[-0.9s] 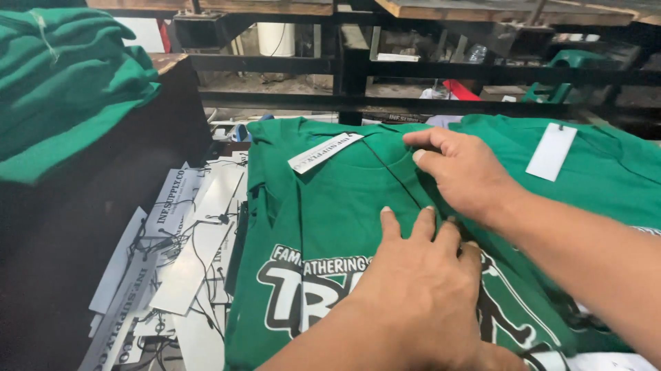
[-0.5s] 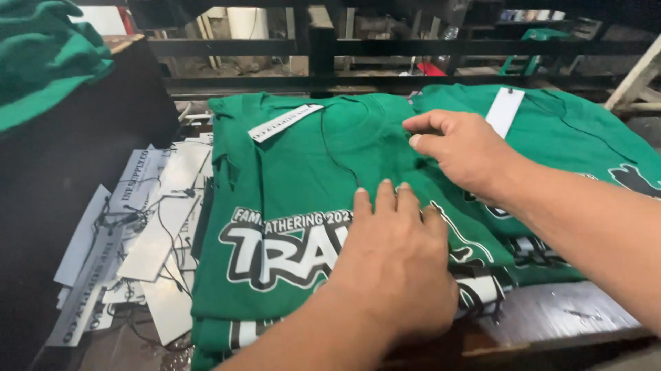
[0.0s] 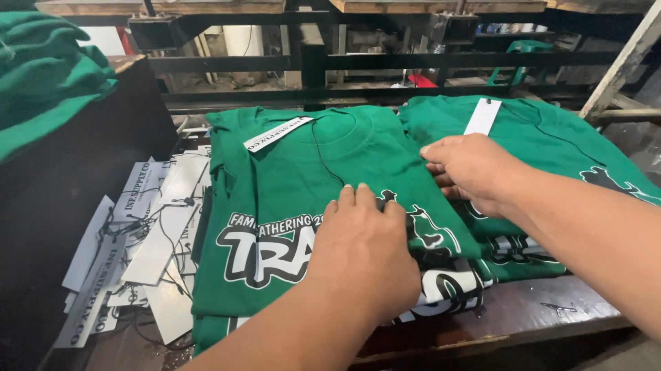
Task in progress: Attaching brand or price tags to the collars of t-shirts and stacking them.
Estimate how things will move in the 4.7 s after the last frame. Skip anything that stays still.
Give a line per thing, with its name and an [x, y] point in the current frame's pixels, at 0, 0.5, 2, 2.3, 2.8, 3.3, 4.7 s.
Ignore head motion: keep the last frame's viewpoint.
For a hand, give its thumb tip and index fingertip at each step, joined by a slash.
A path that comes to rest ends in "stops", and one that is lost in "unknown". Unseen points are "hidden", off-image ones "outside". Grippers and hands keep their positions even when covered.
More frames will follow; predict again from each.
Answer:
green printed t-shirt with white tag: [325, 206] [325, 205] [393, 172] [479, 157] [528, 180] [521, 186] [437, 161]
left hand: [395, 256]/[385, 233] [397, 236]/[377, 218] [464, 186]/[449, 190] [566, 166]/[543, 171] [631, 193]/[597, 189] outside/[617, 168] [264, 190]/[236, 159]
right hand: [422, 151]/[426, 159] [415, 142]/[409, 163] [445, 103]/[432, 67] [519, 82]/[514, 43] [579, 118]/[573, 86] [597, 141]/[585, 114] [286, 157]/[283, 133]

